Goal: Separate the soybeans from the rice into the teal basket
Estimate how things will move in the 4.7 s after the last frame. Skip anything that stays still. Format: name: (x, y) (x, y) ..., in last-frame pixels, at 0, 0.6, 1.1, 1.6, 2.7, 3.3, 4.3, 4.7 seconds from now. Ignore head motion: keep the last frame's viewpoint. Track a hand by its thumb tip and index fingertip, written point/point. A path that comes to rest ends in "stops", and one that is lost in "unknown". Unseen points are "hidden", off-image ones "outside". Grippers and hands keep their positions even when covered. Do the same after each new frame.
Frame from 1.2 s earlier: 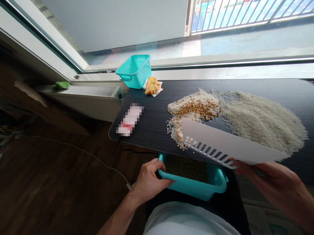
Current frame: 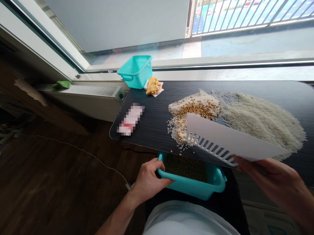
white slotted plastic scraper: (226, 142) (219, 145) (212, 136) (212, 139) (209, 142) (203, 145) (196, 151) (174, 140)
teal basket with dark beans: (191, 176) (192, 176) (191, 175) (191, 175) (191, 175) (190, 174) (184, 172) (169, 166)
left hand: (167, 178)/(160, 177) (168, 178)/(161, 177) (168, 178)/(160, 177) (168, 178)/(161, 176) (167, 178)/(160, 176) (168, 177)/(161, 176) (164, 176)/(156, 175) (152, 172)/(145, 172)
right hand: (234, 160)/(232, 164) (228, 164)/(225, 163) (221, 154)/(220, 160) (222, 157)/(220, 160) (218, 158)/(216, 161) (213, 158)/(214, 164) (207, 160)/(206, 166) (188, 150)/(186, 156)

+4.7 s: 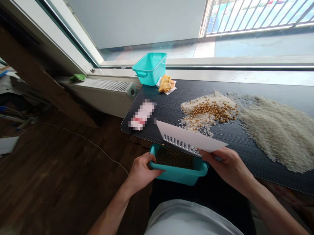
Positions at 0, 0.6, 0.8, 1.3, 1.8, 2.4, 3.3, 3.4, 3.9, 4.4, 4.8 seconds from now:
white slotted plastic scraper: (186, 139) (223, 150) (251, 152) (272, 143) (268, 148) (265, 146) (243, 139) (241, 141) (245, 148) (246, 149) (242, 161)
teal basket with dark beans: (178, 164) (189, 169) (200, 175) (210, 181) (217, 187) (213, 183) (208, 180) (207, 180) (206, 179) stops
left hand: (160, 169)/(154, 168) (167, 171)/(162, 170) (175, 174)/(169, 172) (183, 179)/(177, 175) (188, 179)/(183, 175) (186, 179)/(179, 175) (182, 177)/(175, 173) stops
right hand: (201, 150)/(198, 156) (231, 170)/(227, 175) (251, 174)/(247, 175) (275, 169)/(273, 170) (269, 170)/(259, 168) (270, 168)/(262, 171) (249, 158)/(244, 162) (248, 159)/(244, 164) (252, 169)/(247, 171) (255, 171)/(247, 170) (259, 183)/(248, 179)

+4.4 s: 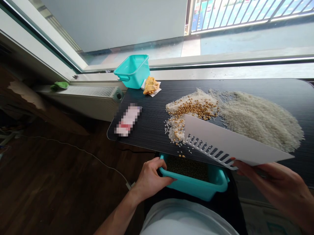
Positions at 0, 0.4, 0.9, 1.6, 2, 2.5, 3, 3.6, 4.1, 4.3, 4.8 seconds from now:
white slotted plastic scraper: (226, 144) (223, 156) (212, 148) (174, 149) (154, 139) (226, 153) (219, 148) (264, 131) (277, 131) (257, 130) (202, 136)
teal basket with dark beans: (193, 177) (192, 177) (187, 174) (161, 164) (159, 164) (179, 171) (186, 174) (188, 176) (189, 177) stops
left hand: (170, 178)/(162, 175) (170, 177)/(162, 175) (166, 175)/(157, 174) (146, 166)/(138, 167) (142, 167)/(135, 167) (159, 173)/(152, 173) (164, 176)/(160, 174) (166, 176)/(161, 175) (166, 176)/(161, 175) (167, 175)/(162, 174) (166, 178)/(160, 176)
right hand: (233, 165)/(229, 164) (236, 177)/(229, 173) (219, 167)/(214, 165) (187, 154)/(185, 161) (166, 143)/(167, 151) (229, 178)/(225, 178) (225, 167)/(221, 170) (257, 151)/(256, 152) (271, 152)/(268, 152) (254, 151)/(253, 150) (213, 144)/(208, 149)

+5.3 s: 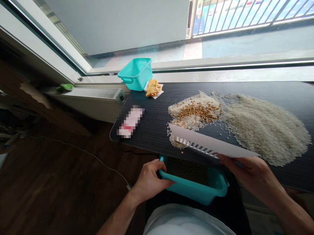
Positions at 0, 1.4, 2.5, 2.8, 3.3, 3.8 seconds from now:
white slotted plastic scraper: (207, 144) (206, 143) (220, 160) (224, 164) (216, 139) (210, 136)
teal basket with dark beans: (193, 180) (180, 172) (171, 169) (190, 179) (193, 180) (193, 180)
left hand: (169, 180)/(162, 178) (162, 175)/(154, 173) (154, 173)/(146, 173) (167, 180)/(159, 178) (168, 182)/(162, 179) (168, 181)/(162, 179)
right hand: (220, 152)/(215, 156) (214, 158)/(215, 163) unknown

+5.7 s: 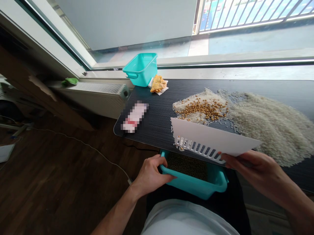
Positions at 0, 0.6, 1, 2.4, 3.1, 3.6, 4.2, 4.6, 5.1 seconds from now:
white slotted plastic scraper: (209, 140) (214, 145) (208, 143) (192, 141) (202, 150) (227, 135) (211, 129) (216, 136) (212, 135)
teal basket with dark beans: (193, 174) (191, 173) (191, 173) (183, 168) (183, 169) (187, 170) stops
left hand: (169, 175)/(164, 173) (169, 174)/(162, 172) (169, 174)/(162, 171) (164, 170)/(155, 169) (165, 170)/(158, 168) (166, 171)/(159, 169) stops
right hand: (221, 157)/(220, 158) (226, 165)/(222, 165) (219, 161)/(217, 164) (203, 153)/(202, 161) (211, 168)/(209, 173) (229, 155)/(227, 154) (216, 145)/(216, 150) (223, 154)/(220, 155) (220, 154)/(217, 154)

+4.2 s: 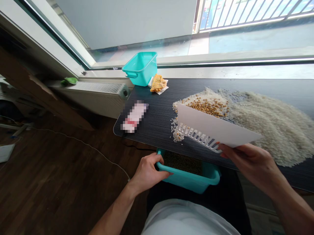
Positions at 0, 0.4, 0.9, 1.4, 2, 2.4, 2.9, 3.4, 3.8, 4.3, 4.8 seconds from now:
white slotted plastic scraper: (212, 129) (216, 136) (212, 135) (219, 141) (200, 145) (211, 142) (259, 137) (277, 128) (241, 121) (223, 130) (261, 147)
teal basket with dark beans: (187, 170) (188, 170) (189, 171) (188, 171) (185, 170) (183, 170) (190, 174) (198, 180) (203, 183) (207, 183) (214, 187)
pile of soybeans mixed with rice: (201, 104) (200, 107) (201, 107) (200, 108) (200, 109) (200, 108) (198, 111) (198, 111) (195, 111) (193, 112) (197, 114)
left hand: (166, 172)/(160, 169) (167, 172)/(160, 170) (167, 172)/(160, 170) (167, 172)/(159, 170) (166, 171)/(159, 169) (162, 171)/(157, 169) (168, 172)/(163, 171) (174, 175)/(169, 173) (177, 177)/(173, 174) (181, 177)/(175, 174) (186, 180)/(179, 175)
right hand: (217, 145)/(216, 150) (224, 154)/(221, 155) (221, 155)/(218, 155) (231, 163)/(227, 162) (205, 162)/(203, 165) (213, 161)/(211, 160) (251, 156)/(249, 155) (271, 148)/(266, 148) (245, 138)/(242, 143) (232, 146)/(229, 152) (270, 170)/(262, 166)

